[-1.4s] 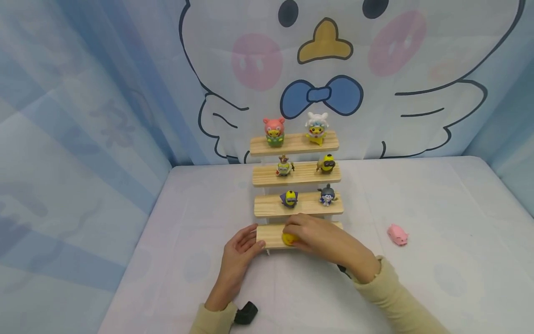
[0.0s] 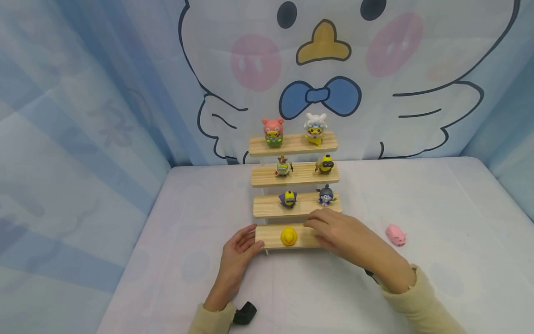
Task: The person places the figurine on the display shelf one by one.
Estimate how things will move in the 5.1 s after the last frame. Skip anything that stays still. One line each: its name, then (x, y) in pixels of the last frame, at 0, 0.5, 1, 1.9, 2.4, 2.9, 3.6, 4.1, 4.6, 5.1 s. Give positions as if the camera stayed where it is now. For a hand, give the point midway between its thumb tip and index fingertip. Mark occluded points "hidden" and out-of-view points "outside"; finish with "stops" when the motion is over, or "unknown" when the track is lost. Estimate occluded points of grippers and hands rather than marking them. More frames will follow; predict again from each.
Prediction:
pink pig figurine: (395, 235) (395, 235) (395, 235) (395, 235) (395, 235) (395, 235) (395, 233) (386, 228) (379, 225) (365, 224)
right hand: (311, 230) (332, 224) (346, 222) (368, 225) (380, 230) (386, 233) (387, 235) (378, 231) (370, 228) (356, 228)

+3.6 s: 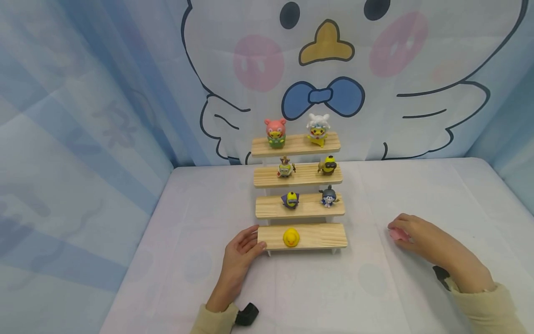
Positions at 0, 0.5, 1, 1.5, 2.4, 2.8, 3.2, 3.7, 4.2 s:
pink pig figurine: (399, 235) (390, 229) (382, 227) (368, 226) (346, 232) (337, 235) (332, 234) stops
right hand: (390, 237) (381, 232) (373, 230) (359, 230) (339, 237) (330, 237) stops

